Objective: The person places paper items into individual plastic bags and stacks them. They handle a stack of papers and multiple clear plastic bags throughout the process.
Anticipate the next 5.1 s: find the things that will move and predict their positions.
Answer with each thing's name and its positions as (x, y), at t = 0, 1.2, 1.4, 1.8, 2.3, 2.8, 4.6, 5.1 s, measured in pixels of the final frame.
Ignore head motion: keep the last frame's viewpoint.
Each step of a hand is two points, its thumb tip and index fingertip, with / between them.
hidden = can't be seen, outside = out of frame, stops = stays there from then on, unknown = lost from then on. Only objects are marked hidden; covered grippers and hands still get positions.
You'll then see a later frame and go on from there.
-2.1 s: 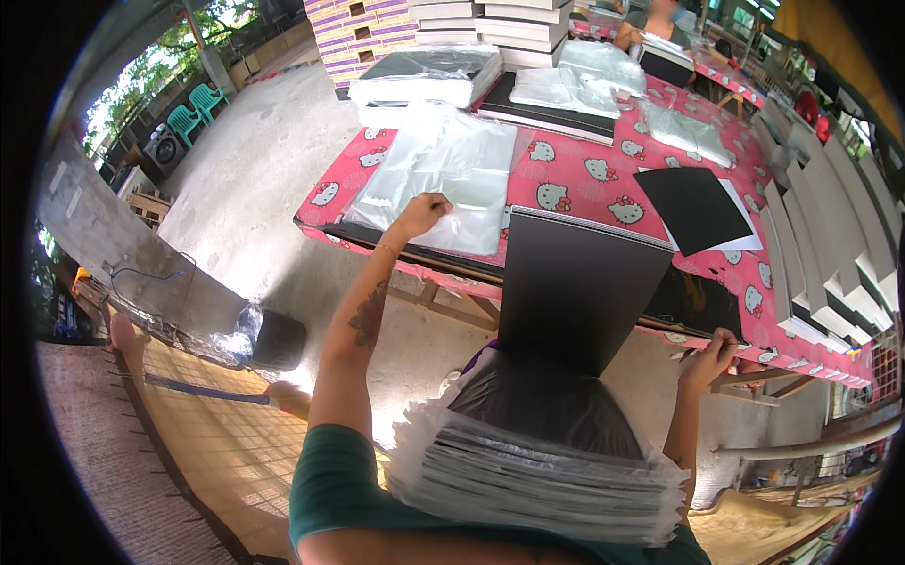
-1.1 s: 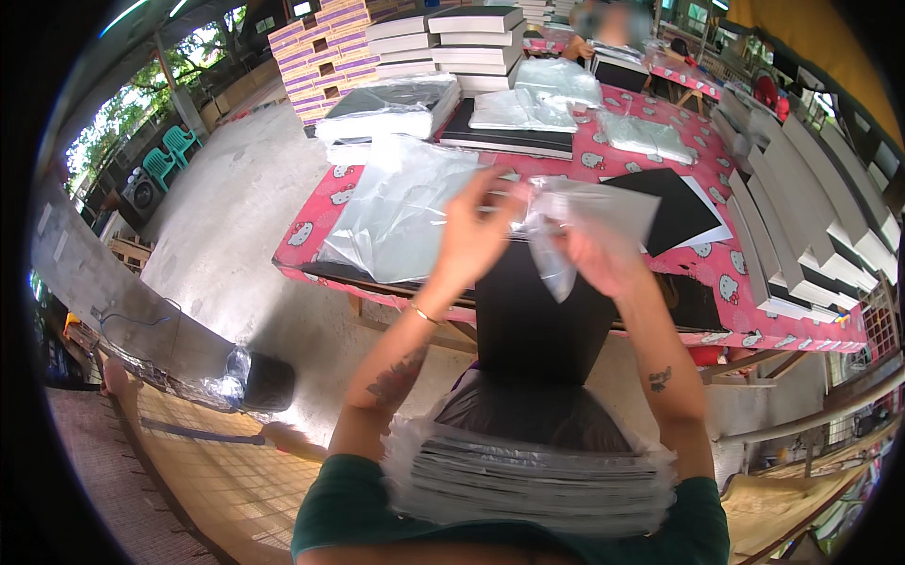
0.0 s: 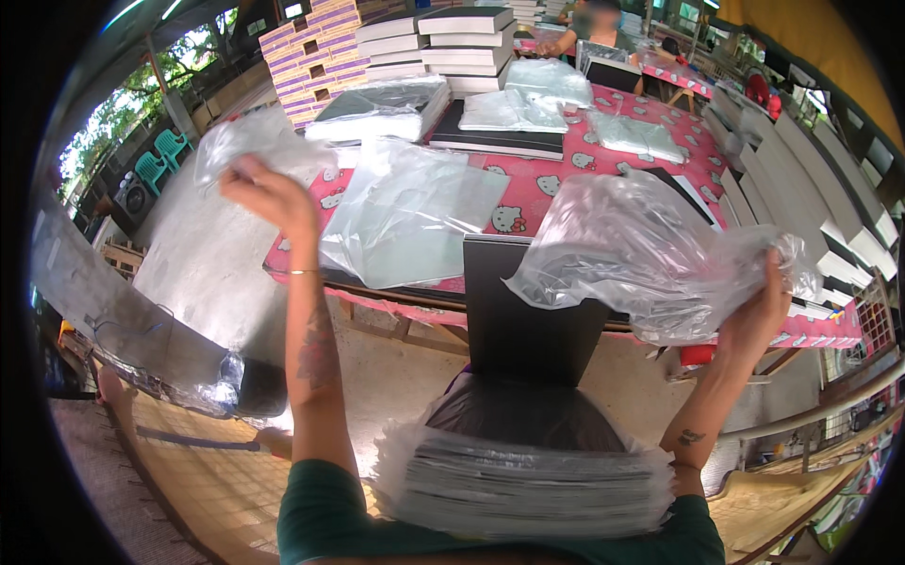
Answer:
clear plastic bag: (651, 254) (544, 302) (519, 326) (541, 302) (576, 328) (515, 315) hidden hidden
clear plastic bag: (254, 145) (398, 216) (398, 216) (398, 216) (398, 216) (398, 216) (402, 204) (529, 272)
left hand: (269, 165)/(271, 161) (455, 276)/(440, 262) (477, 305)/(486, 279) (443, 304)/(454, 289) (486, 334)/(488, 341) (414, 300)/(432, 283) (404, 196)/(391, 210) (497, 253)/(487, 265)
right hand: (769, 254)/(760, 237) (615, 306)/(606, 257) (571, 375)/(556, 359) (638, 319)/(656, 323) (670, 281)/(655, 278) (621, 342)/(601, 320) (563, 304)/(530, 325) (557, 276)/(545, 264)

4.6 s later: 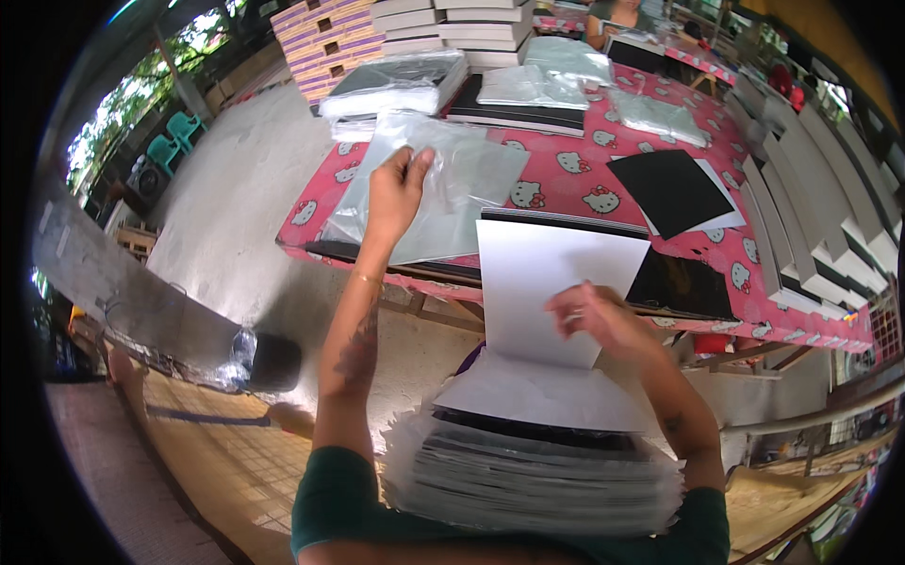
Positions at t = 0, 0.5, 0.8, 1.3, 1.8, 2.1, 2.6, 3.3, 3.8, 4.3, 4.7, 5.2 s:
clear plastic bag: (428, 172) (559, 246) (562, 262) (616, 240) (574, 303) (568, 295) (564, 252) (526, 392) stops
clear plastic bag: hidden hidden hidden hidden hidden hidden hidden (418, 189) (426, 180) (542, 188) (570, 222) (651, 182)
clear plastic bag: hidden hidden hidden hidden hidden hidden hidden hidden hidden (536, 187) (556, 226) (415, 135)
white paper sheet: (552, 290) (552, 290) (552, 290) (552, 290) (552, 290) (552, 290) (552, 290) (526, 395) hidden hidden hidden hidden
left hand: (431, 165)/(417, 179) (525, 226)/(514, 238) (486, 235)/(492, 228) (484, 216)/(484, 182) (487, 269)/(498, 265) (463, 260)/(477, 254) (463, 232)/(462, 216) (475, 347)/(468, 344) (443, 202)/(439, 200) (521, 172)/(515, 161) (521, 166)/(508, 157) (336, 140)/(344, 134)
right hand: (590, 283)/(554, 303) (586, 254)/(574, 241) (642, 235)/(615, 236) (668, 266)/(698, 279) (639, 333)/(626, 343) (657, 323)/(643, 324) (649, 262)/(649, 245) (594, 360)/(599, 357) (667, 271)/(666, 265) (534, 196)/(517, 186) (597, 180)/(566, 182) (770, 204)/(747, 184)

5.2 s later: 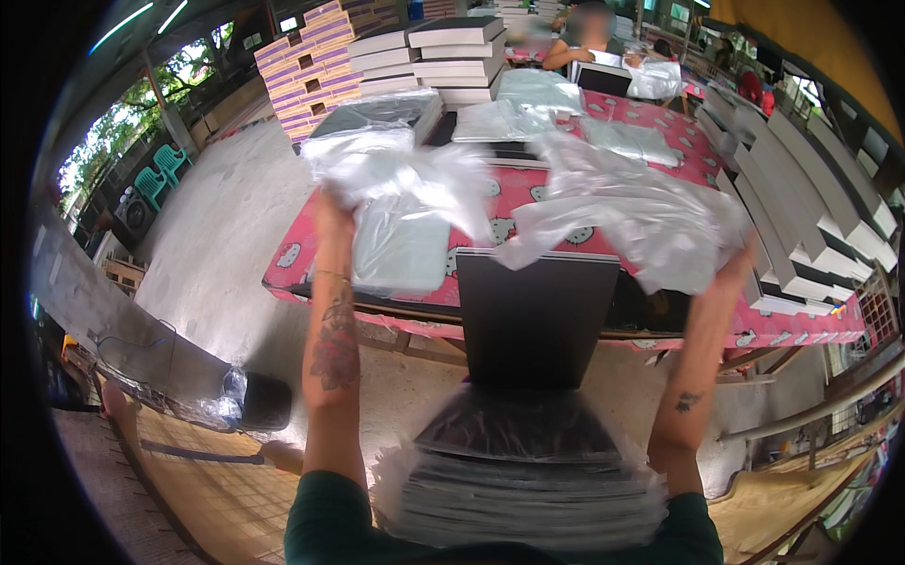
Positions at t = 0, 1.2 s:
clear plastic bag: (629, 212) (652, 247)
clear plastic bag: (403, 177) (357, 168)
left hand: (328, 181)/(336, 175) (387, 182)/(384, 181)
right hand: (744, 223)/(721, 206) (766, 239)/(755, 235)

